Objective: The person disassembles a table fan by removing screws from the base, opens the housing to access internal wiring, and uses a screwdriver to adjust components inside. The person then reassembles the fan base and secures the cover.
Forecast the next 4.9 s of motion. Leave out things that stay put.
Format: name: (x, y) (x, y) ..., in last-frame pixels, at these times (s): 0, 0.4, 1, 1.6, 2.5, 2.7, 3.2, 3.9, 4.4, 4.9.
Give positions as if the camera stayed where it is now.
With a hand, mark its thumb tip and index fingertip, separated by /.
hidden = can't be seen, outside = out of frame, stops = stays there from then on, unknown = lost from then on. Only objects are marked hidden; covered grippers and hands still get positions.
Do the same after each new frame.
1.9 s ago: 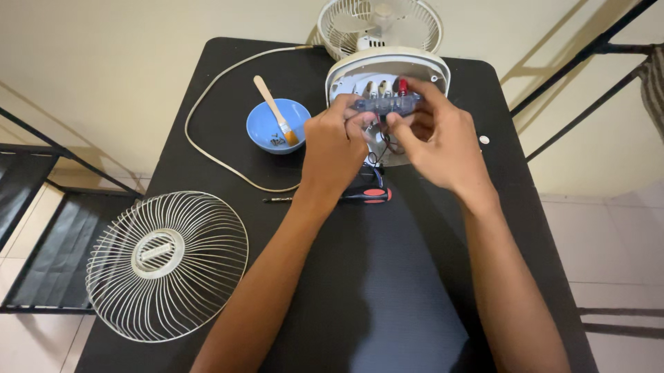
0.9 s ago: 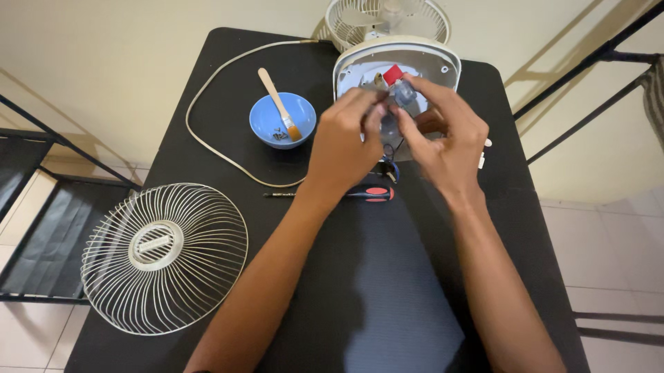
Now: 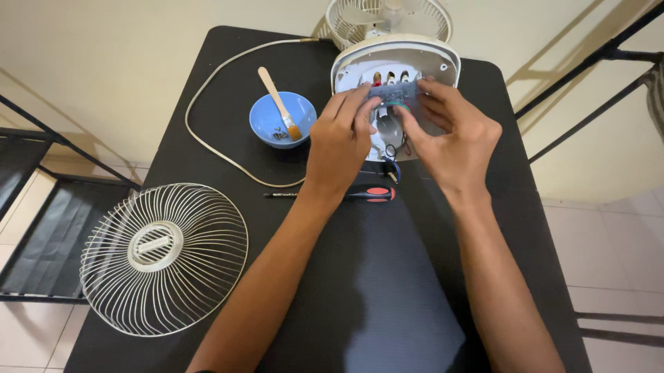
white table fan: (395, 57) (395, 57) (399, 60) (407, 57) (406, 65) (403, 77) (395, 103) (386, 106) (379, 112) (379, 112)
grey-blue push-button switch block: (394, 93) (395, 89) (400, 89) (403, 84) (401, 95) (400, 107) (391, 129) (385, 131) (379, 135) (379, 135)
left hand: (364, 106)/(371, 85) (366, 104)/(367, 81) (371, 106)/(373, 81) (377, 98)/(371, 88) (370, 104)/(353, 83) (371, 106)/(348, 83) (363, 131)/(346, 106) (347, 151)/(316, 111) (289, 130)/(289, 110) (261, 115)/(261, 109)
right hand: (403, 107)/(423, 80) (407, 104)/(425, 82) (411, 104)/(421, 93) (418, 101)/(433, 84) (414, 113)/(433, 87) (410, 122)/(425, 91) (409, 160)/(416, 119) (395, 177)/(401, 135) (341, 163)/(343, 147) (268, 111)/(268, 110)

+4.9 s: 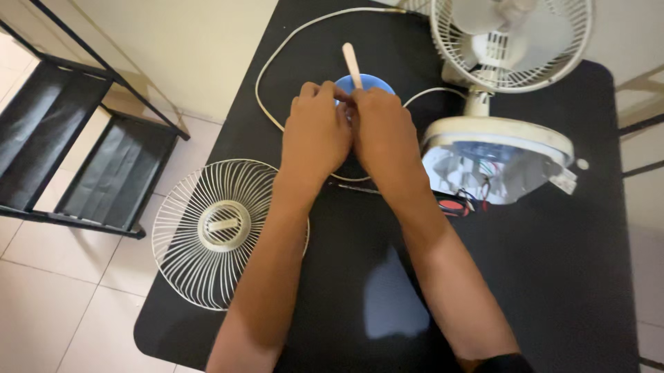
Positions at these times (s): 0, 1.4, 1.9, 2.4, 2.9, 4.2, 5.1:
white table fan: (488, 126) (488, 126) (494, 140) (491, 136) (529, 84) (554, 79) (556, 80)
grey-blue push-button switch block: (485, 152) (485, 152) (485, 152) (497, 165) (535, 119) (563, 118) (565, 119)
small metal screw: hidden hidden hidden hidden (621, 149) (607, 128) (607, 128)
left hand: (342, 106)/(341, 98) (340, 72)/(360, 61) (485, 179)/(478, 105) (495, 177)/(460, 125) (545, 130)/(500, 81) (578, 125)/(536, 74) (578, 127)/(542, 74)
right hand: (351, 103)/(350, 101) (345, 127)/(351, 116) (502, 208)/(497, 190) (550, 206)/(558, 190) (616, 161)/(636, 154) (611, 138)/(619, 122) (611, 136)/(621, 124)

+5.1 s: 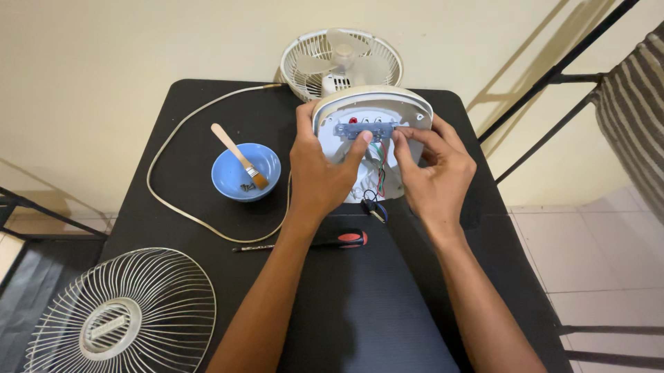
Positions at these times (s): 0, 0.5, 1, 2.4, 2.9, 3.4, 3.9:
left hand: (368, 133)/(330, 103) (367, 136)/(330, 103) (366, 135)/(327, 103) (366, 153)/(373, 134) (355, 159)/(372, 135) (358, 171)/(370, 146) (347, 181)/(361, 147)

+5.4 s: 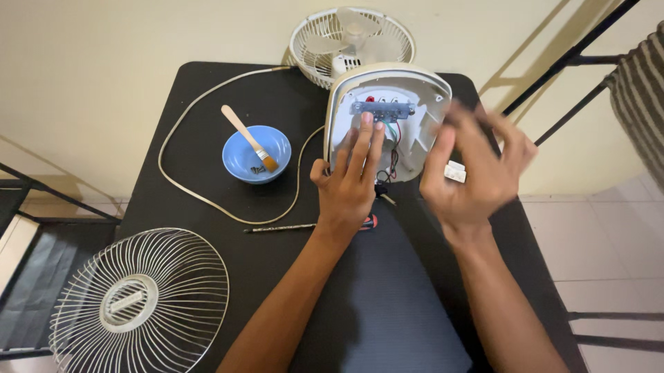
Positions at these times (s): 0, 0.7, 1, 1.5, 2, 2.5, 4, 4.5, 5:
red and black screwdriver: (310, 226) (305, 232) (366, 226) (492, 227) (500, 200) (486, 192) (476, 184) stops
right hand: (445, 141)/(440, 137) (358, 238)/(357, 215) (373, 240)/(371, 215) (520, 232)/(535, 221) (509, 231)/(540, 218) (497, 217)/(523, 208) (479, 207)/(510, 200) (474, 207)/(510, 193) (473, 211)/(513, 195)

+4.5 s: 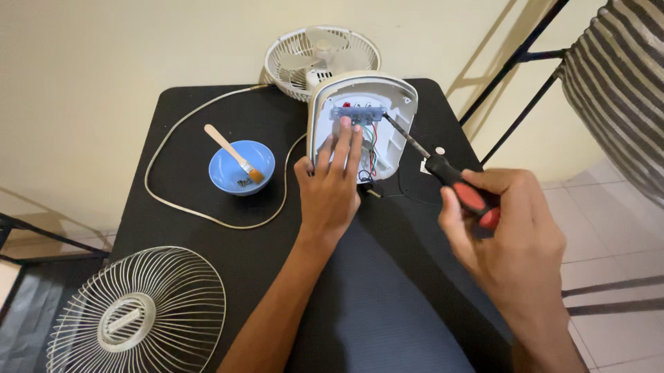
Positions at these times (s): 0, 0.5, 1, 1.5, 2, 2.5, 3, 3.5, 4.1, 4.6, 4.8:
red and black screwdriver: (440, 168) (439, 166) (445, 165) (452, 161) (443, 159) (444, 155) (442, 154) (446, 150) (451, 153) (455, 150) (446, 154)
right hand: (445, 194)/(473, 177) (444, 197)/(475, 178) (447, 184)/(474, 168) (457, 184)/(497, 155) (446, 183)/(496, 147) (451, 170)/(476, 153) (453, 176)/(477, 161) (459, 171)/(485, 157) (444, 172)/(488, 134) (444, 159)/(481, 126) (459, 183)/(475, 151)

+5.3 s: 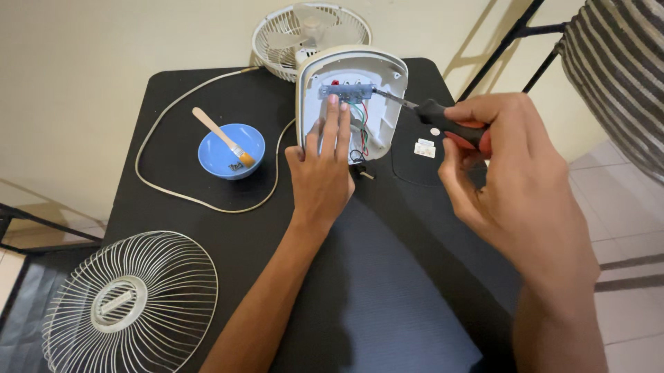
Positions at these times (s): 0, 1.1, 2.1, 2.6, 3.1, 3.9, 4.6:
white table fan: (348, 70) (345, 67) (345, 72) (351, 73) (343, 76) (348, 103) (337, 122)
grey-blue push-button switch block: (347, 92) (344, 88) (347, 93) (352, 95) (343, 98) (348, 122) (338, 142)
red and black screwdriver: (432, 113) (423, 131) (411, 129) (413, 127) (460, 124) (441, 186) (406, 204)
small metal screw: (373, 90) (368, 90) (353, 99) (357, 102) (362, 106) stops
left hand: (333, 155)/(340, 103) (333, 156)/(337, 104) (331, 157)/(340, 107) (329, 154)/(336, 115) (336, 156)/(329, 117) (333, 183)/(334, 140) (313, 209)/(313, 180)
right hand: (443, 137)/(462, 114) (428, 155)/(467, 137) (412, 143)/(430, 133) (431, 122)/(438, 124) (511, 98)/(493, 125) (470, 191)/(460, 178) (431, 210)/(419, 196)

